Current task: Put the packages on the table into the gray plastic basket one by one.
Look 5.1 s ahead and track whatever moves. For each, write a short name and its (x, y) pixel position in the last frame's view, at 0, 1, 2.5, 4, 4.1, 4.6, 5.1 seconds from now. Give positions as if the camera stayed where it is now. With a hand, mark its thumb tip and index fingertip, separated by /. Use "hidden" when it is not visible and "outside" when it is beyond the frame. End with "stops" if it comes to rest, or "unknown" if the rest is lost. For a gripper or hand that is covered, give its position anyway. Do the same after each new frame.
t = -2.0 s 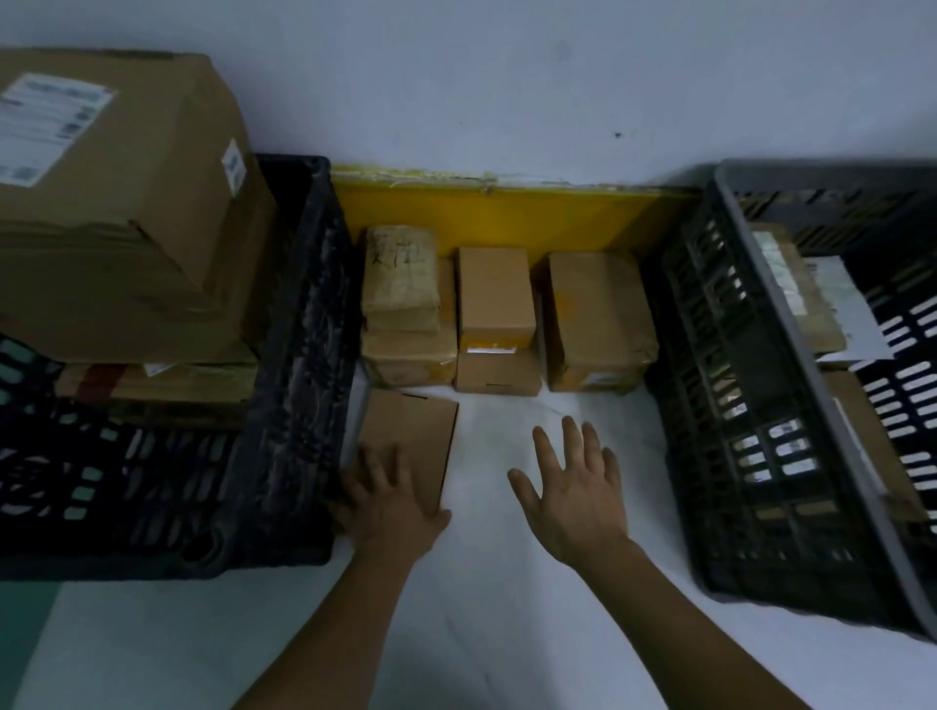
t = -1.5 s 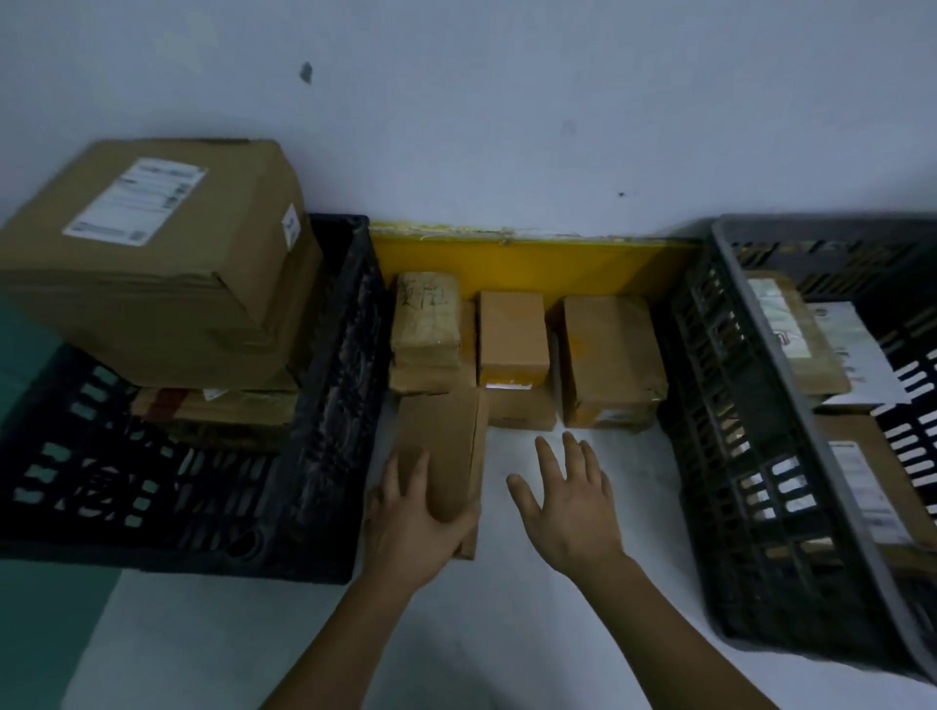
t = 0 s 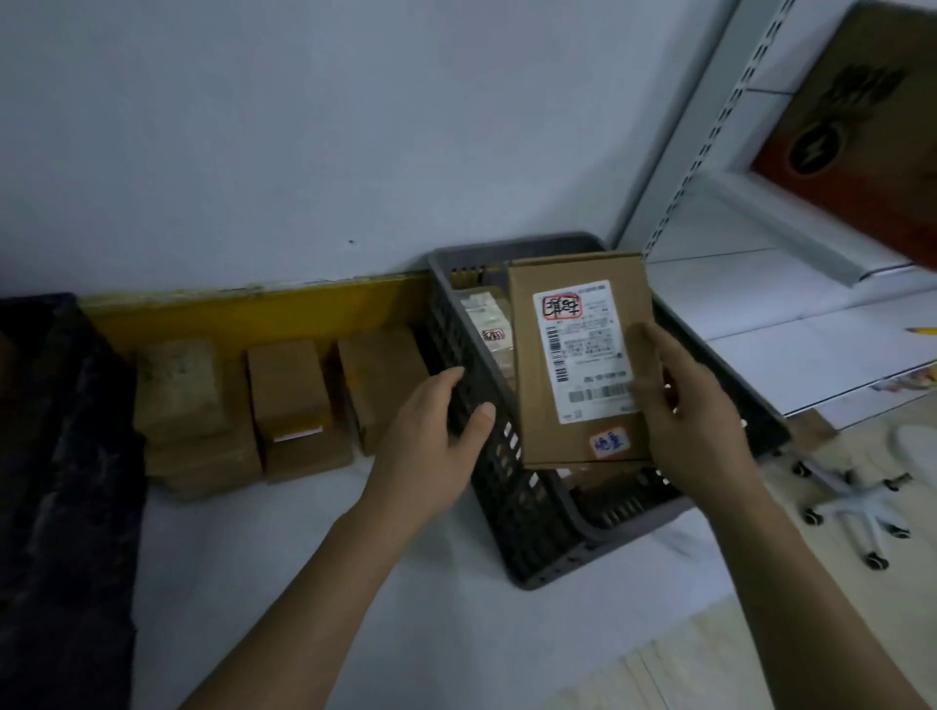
flat cardboard box with red-stamped label: (583, 360) (588, 428) stops
cardboard box with orange tape band: (385, 378) (385, 378) (385, 378) (357, 371) (355, 380) (354, 361) (354, 367)
left hand: (489, 403)/(461, 365) (563, 423)/(515, 381) (329, 449)/(265, 403) (331, 375)/(321, 371) (318, 380)/(318, 376) (330, 365)/(296, 340) (314, 387)/(339, 378)
right hand: (640, 375)/(650, 324) (600, 455)/(582, 405) (377, 427)/(411, 377) (362, 444)/(414, 366) (393, 423)/(445, 360) (343, 441)/(412, 351) (387, 418)/(395, 364)

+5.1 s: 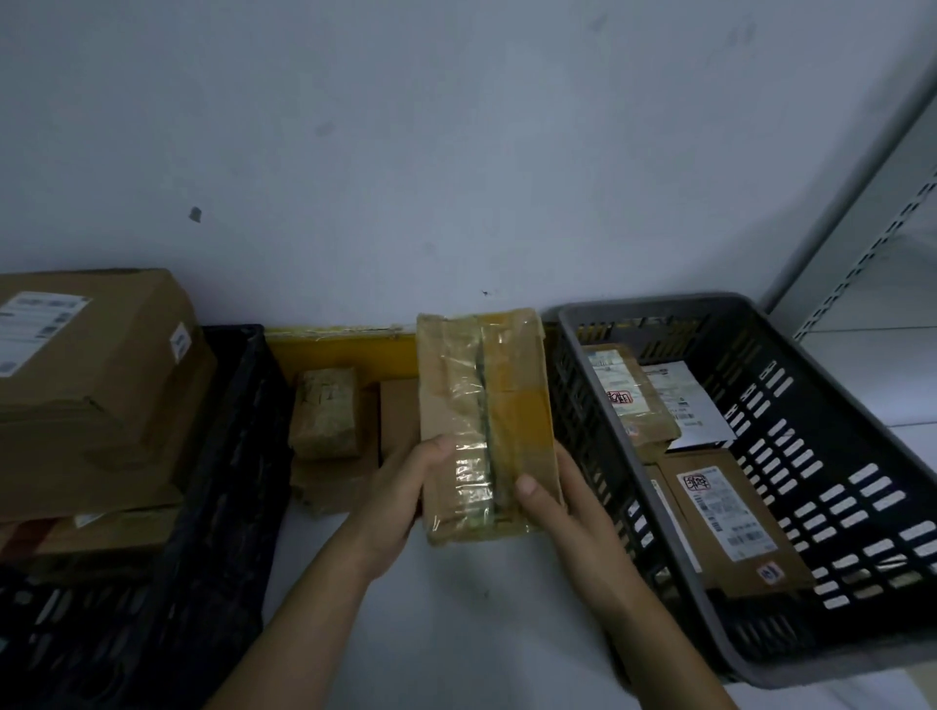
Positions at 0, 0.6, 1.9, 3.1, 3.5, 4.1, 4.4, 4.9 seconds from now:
cardboard box with orange tape band: (485, 425) (499, 413) (705, 367) (693, 377) stops
left hand: (447, 441)/(466, 431) (491, 435)/(455, 384) (684, 450)/(624, 387) (480, 472)/(421, 421) (405, 482)/(357, 435) (372, 467)/(336, 432) (363, 466)/(329, 432) (392, 424)/(375, 407)
right hand: (518, 489)/(525, 428) (468, 513)/(555, 417) (689, 386)/(733, 364) (537, 397)/(565, 352) (445, 462)/(480, 416) (379, 460)/(425, 415) (380, 460)/(426, 416) (371, 489)/(434, 418)

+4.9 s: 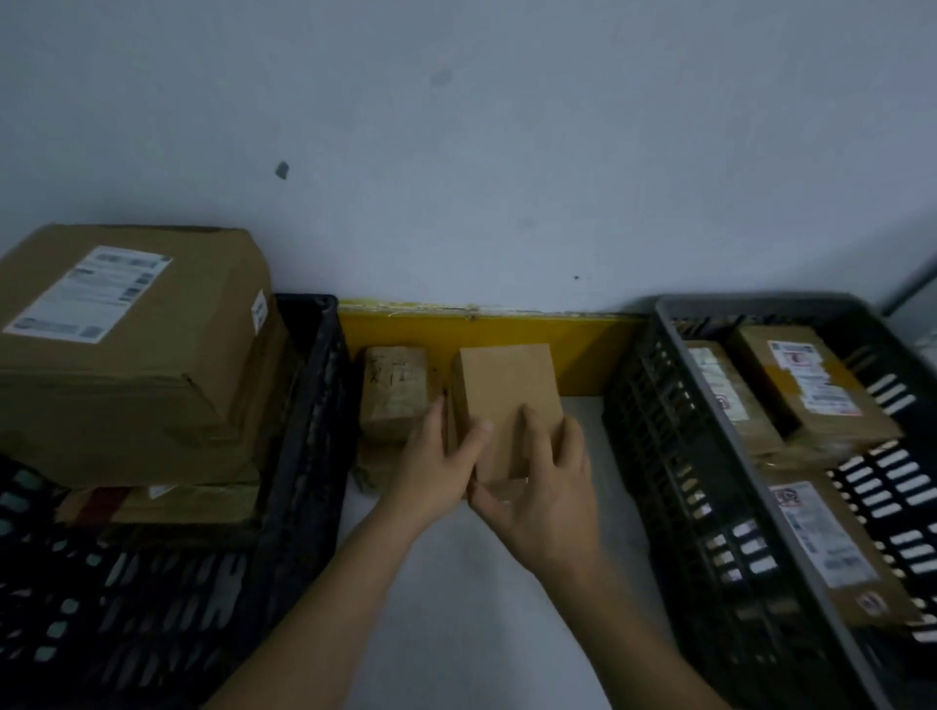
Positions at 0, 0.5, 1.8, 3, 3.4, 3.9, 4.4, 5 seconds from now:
small cardboard box with blue-marked label: (507, 410) (512, 430) (554, 439) (870, 485) (813, 516) (761, 524) (792, 523) (792, 523)
left hand: (488, 420)/(461, 396) (473, 431)/(479, 414) (522, 443)/(495, 388) (774, 486)/(704, 425) (777, 496)/(700, 429) (776, 496)/(710, 432) (694, 505)/(617, 439) (482, 523)/(439, 464)
right hand: (463, 487)/(528, 414) (532, 509)/(572, 439) (531, 556)/(597, 454) (843, 553)/(875, 472) (784, 570)/(807, 489) (761, 582)/(759, 492) (783, 520)/(785, 447) (531, 553)/(564, 488)

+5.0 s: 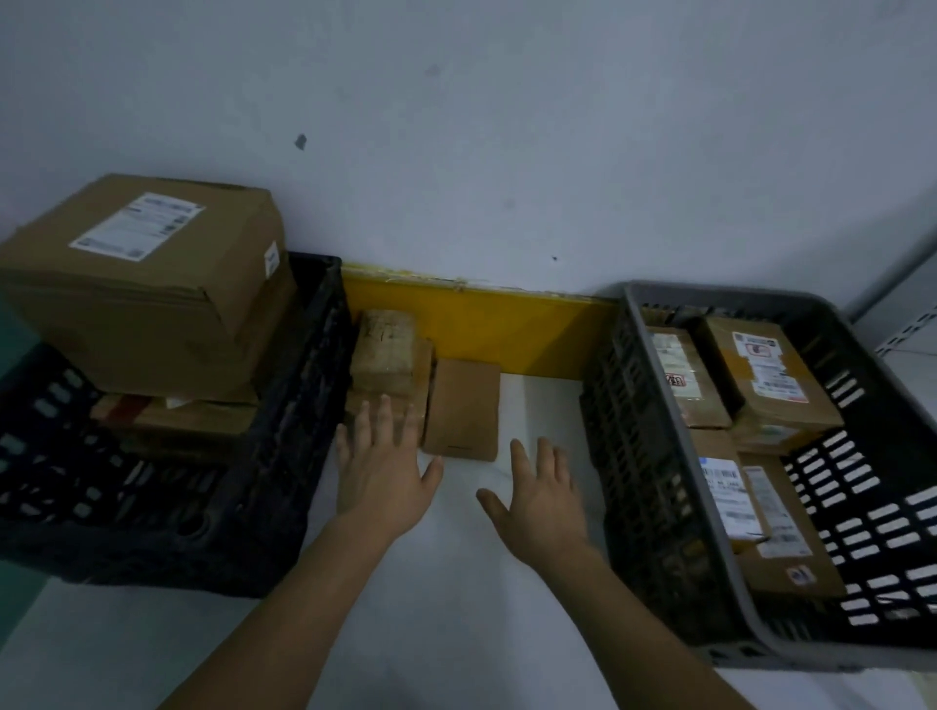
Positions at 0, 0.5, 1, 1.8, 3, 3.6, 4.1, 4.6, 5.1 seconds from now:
flat cardboard box with white barcode label: (464, 408) (464, 408) (461, 399) (467, 362) (886, 454) (798, 514) (769, 521) (784, 525) (784, 525)
left hand: (439, 454)/(409, 404) (440, 449)/(416, 409) (432, 459)/(414, 415) (455, 382)/(449, 363) (736, 450)/(690, 372) (756, 495)/(713, 426) (754, 495)/(703, 420) (751, 483)/(700, 414) (602, 474)/(547, 422)
right hand: (481, 487)/(520, 439) (464, 457)/(497, 429) (470, 444)/(495, 417) (470, 432)/(484, 406) outside (836, 522)/(820, 478) (765, 561)/(763, 487) (762, 503)/(775, 444) (675, 464)/(678, 405)

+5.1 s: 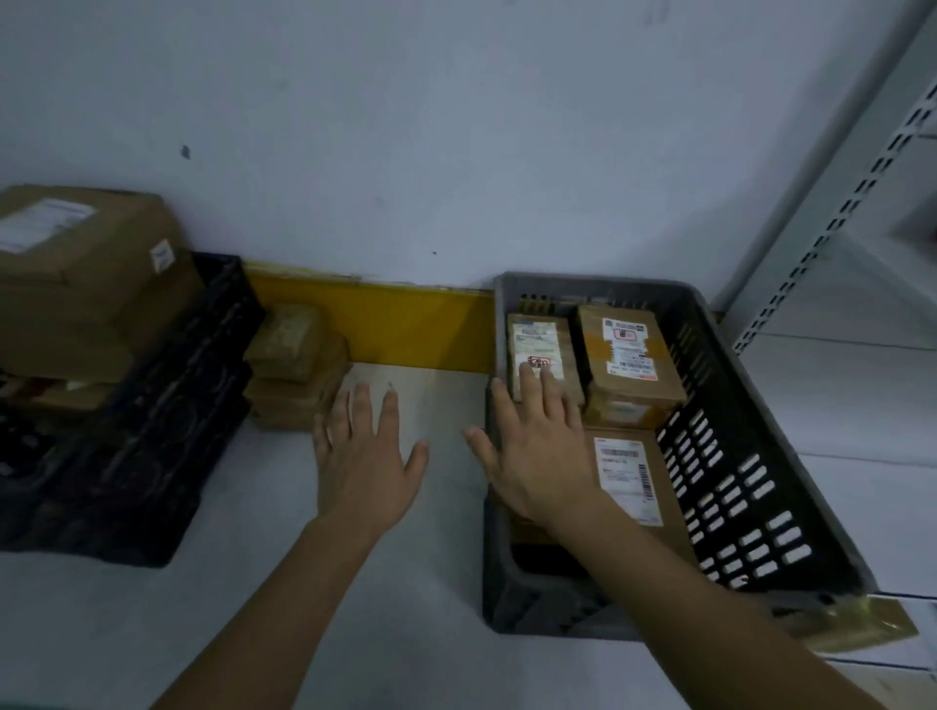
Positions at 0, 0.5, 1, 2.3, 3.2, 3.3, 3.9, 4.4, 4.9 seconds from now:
small tape-wrapped yellowish parcel: (287, 341) (287, 341) (287, 341) (313, 339) (320, 339) (331, 335) (553, 304) (549, 310) (542, 305)
left hand: (422, 440)/(387, 396) (270, 435)/(241, 393) (300, 388)/(271, 355) (293, 351)/(288, 336) (316, 338)/(295, 301) (313, 321)/(307, 294) (464, 357)/(446, 312) (480, 364)/(447, 326) (467, 372)/(432, 335)
right hand: (472, 425)/(500, 377) (311, 438)/(358, 397) (321, 401)/(358, 372) (312, 362)/(349, 353) (263, 389)/(355, 334) (279, 385)/(365, 327) (520, 341)/(598, 301) (519, 331)/(567, 306) (517, 319)/(562, 301)

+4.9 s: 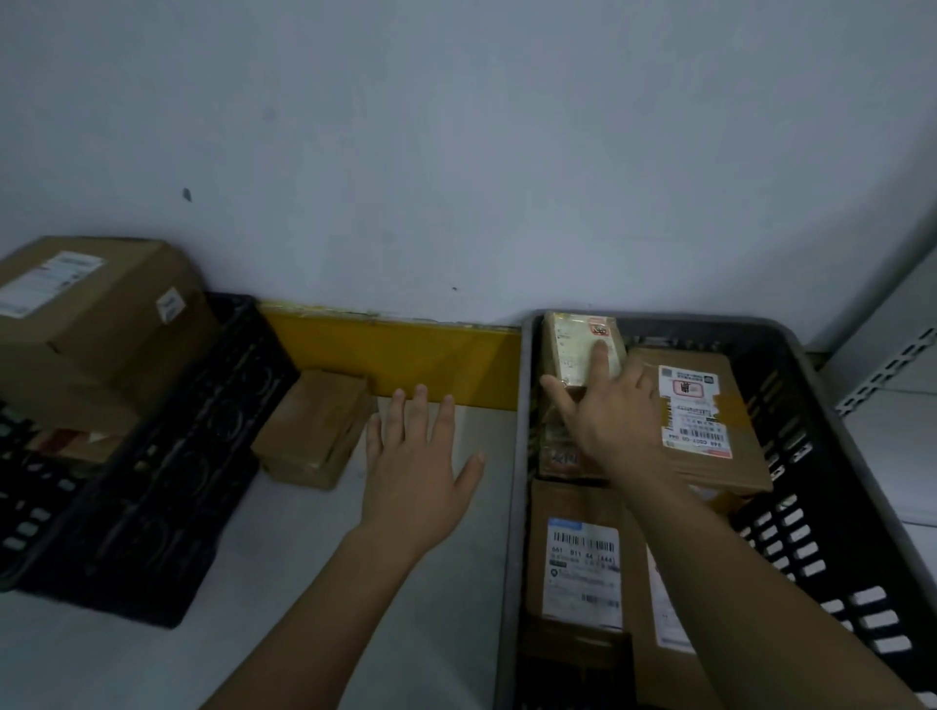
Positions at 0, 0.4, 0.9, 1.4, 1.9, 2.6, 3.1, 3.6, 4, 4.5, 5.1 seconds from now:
worn taped cardboard box with red sticker: (313, 426) (313, 426) (313, 426) (313, 426) (317, 419) (341, 412) (326, 430) (336, 419) (346, 429) (620, 588) (790, 642)
left hand: (479, 453)/(444, 397) (453, 462)/(422, 400) (301, 485)/(289, 429) (304, 474)/(283, 436) (341, 461)/(305, 428) (303, 436)/(321, 425) (288, 435)/(293, 403) (294, 440)/(295, 391) (281, 411)/(322, 392) (430, 547)/(437, 440) (645, 696)/(580, 538)
right hand: (548, 375)/(608, 346) (553, 378)/(610, 343) (361, 450)/(418, 400) (338, 480)/(387, 440) (363, 472)/(406, 439) (336, 455)/(390, 449) (295, 496)/(369, 449) (329, 464)/(369, 429) (345, 488)/(377, 436) (656, 709)/(719, 656) outside

